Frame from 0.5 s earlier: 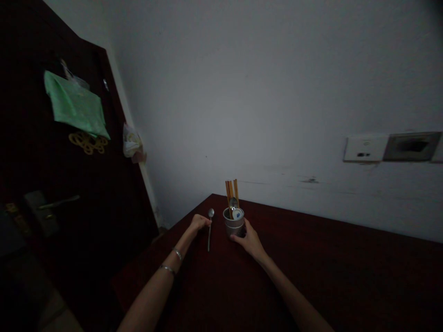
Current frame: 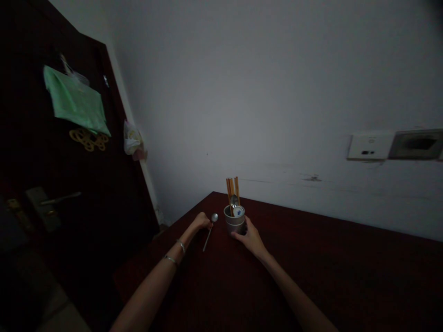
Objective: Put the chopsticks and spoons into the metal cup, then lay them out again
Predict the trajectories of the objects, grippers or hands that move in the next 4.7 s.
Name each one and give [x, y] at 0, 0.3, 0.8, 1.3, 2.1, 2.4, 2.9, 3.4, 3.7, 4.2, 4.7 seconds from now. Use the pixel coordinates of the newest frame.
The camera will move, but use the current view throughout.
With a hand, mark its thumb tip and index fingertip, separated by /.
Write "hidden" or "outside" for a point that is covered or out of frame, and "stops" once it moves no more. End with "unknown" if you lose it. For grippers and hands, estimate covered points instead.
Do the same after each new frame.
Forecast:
white ceramic spoon: [238, 213] [238, 213] [238, 213] [238, 213] [238, 214] [237, 213] [234, 207] [246, 187] [266, 198] [222, 208] [176, 235]
right hand: [234, 233]/[240, 214] [234, 234]/[240, 214] [233, 235]/[241, 212] [233, 231]/[245, 211] [239, 208]/[237, 205] [240, 207]/[236, 206] [237, 198]/[232, 197] [261, 179]/[257, 176] [283, 197]/[283, 192] [250, 235]/[248, 233] [246, 255]/[243, 252]

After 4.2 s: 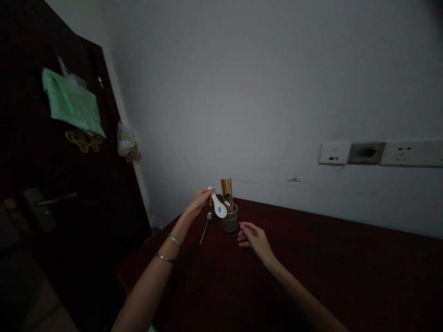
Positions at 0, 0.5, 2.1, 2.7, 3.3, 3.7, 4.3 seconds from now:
white ceramic spoon: [217, 205] [175, 233] [171, 243] stops
left hand: [215, 190]/[215, 196] [174, 218]/[172, 225] [163, 225]/[159, 231] [215, 219]/[219, 226] [216, 221]/[220, 226] stops
right hand: [241, 225]/[239, 225] [238, 243]/[236, 242] [238, 245]/[235, 243] [240, 244]/[236, 240] [236, 219]/[231, 215] [228, 196]/[225, 194] [228, 193]/[225, 193]

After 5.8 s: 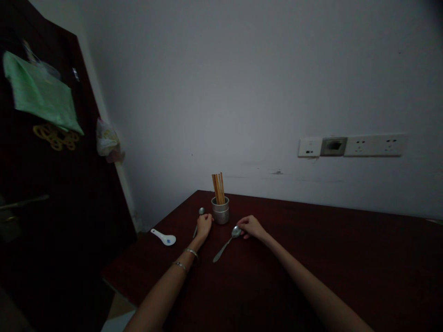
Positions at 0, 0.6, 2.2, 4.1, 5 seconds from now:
darker wooden chopstick: hidden hidden [212, 181] [186, 214] [186, 219]
darker wooden chopstick: hidden hidden [213, 183] [240, 208] [237, 206]
left hand: [209, 216]/[213, 221] [209, 216]/[213, 220] [214, 182]/[214, 185] [194, 208]/[190, 207] [192, 212]/[189, 210]
right hand: [239, 226]/[236, 227] [238, 225]/[237, 227] [244, 220]/[242, 217] [238, 206]/[237, 207] [233, 199]/[230, 196]

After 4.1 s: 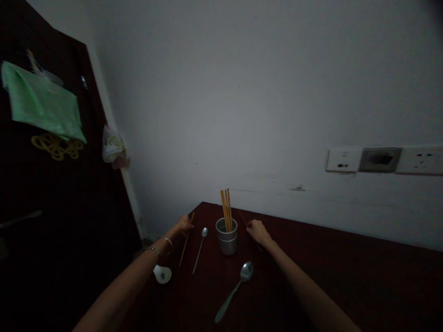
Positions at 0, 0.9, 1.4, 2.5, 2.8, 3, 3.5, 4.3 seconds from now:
light wooden chopstick: hidden hidden hidden [225, 185] [214, 202] [206, 214] [146, 268] outside
light wooden chopstick: hidden hidden hidden [224, 184] [212, 205] [204, 216] [192, 317] outside
left hand: [196, 228]/[192, 226] [194, 231]/[192, 229] [197, 221]/[198, 220] [213, 185]/[214, 183] [213, 202]/[215, 201] [212, 211]/[213, 212] [160, 250]/[150, 257] [139, 306]/[125, 322]
right hand: [249, 229]/[247, 230] [243, 221]/[239, 216] [228, 209]/[227, 205] [225, 176]/[225, 176] [215, 188]/[215, 188] [208, 199]/[207, 200] [183, 276]/[187, 277] outside

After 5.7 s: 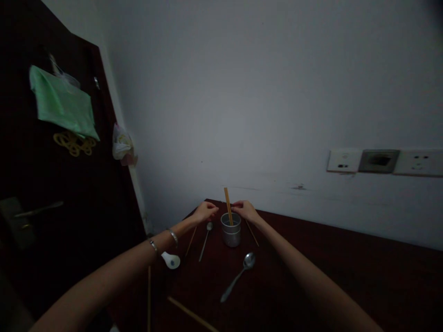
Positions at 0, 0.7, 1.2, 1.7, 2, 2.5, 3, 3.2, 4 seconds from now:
metal cup: [232, 231] [231, 230] [225, 213] [222, 204] stops
light wooden chopstick: [228, 207] [228, 207] [261, 172] [251, 229] [247, 240] [237, 236] [230, 234] [230, 234] [219, 253]
light wooden chopstick: [229, 207] [229, 207] [262, 174] [253, 229] [249, 240] [239, 236] [232, 234] [232, 235] [236, 230]
left hand: [218, 209]/[218, 211] [227, 217]/[225, 223] [219, 204]/[217, 209] [218, 196]/[218, 199] [217, 196]/[217, 199] [215, 194]/[215, 198] [233, 231]/[230, 234] [234, 232]/[231, 235] [227, 255]/[220, 253]
right hand: [232, 208]/[233, 206] [226, 210]/[227, 210] [261, 169]/[261, 168] [249, 216]/[250, 216] [244, 224]/[244, 226] [235, 223]/[237, 222] [229, 222]/[234, 220] [228, 223]/[233, 221] [234, 223]/[235, 218]

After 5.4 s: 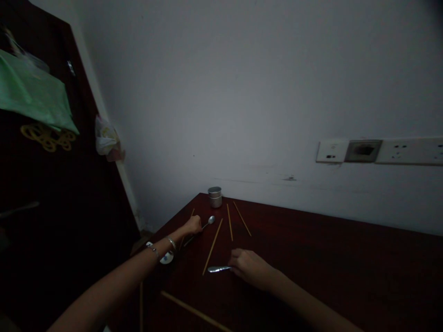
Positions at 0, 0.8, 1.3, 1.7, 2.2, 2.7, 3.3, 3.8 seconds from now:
large metal spoon: [230, 268] [230, 273] [226, 277] [235, 276] [232, 271] stops
left hand: [200, 232]/[200, 233] [193, 223]/[192, 228] unknown
right hand: [233, 269]/[232, 271] [231, 280]/[227, 276] [229, 277]/[222, 276] [232, 274]/[232, 271] [229, 274]/[231, 270] [273, 256]/[273, 262] [392, 314]/[378, 300] [392, 301]/[385, 285]

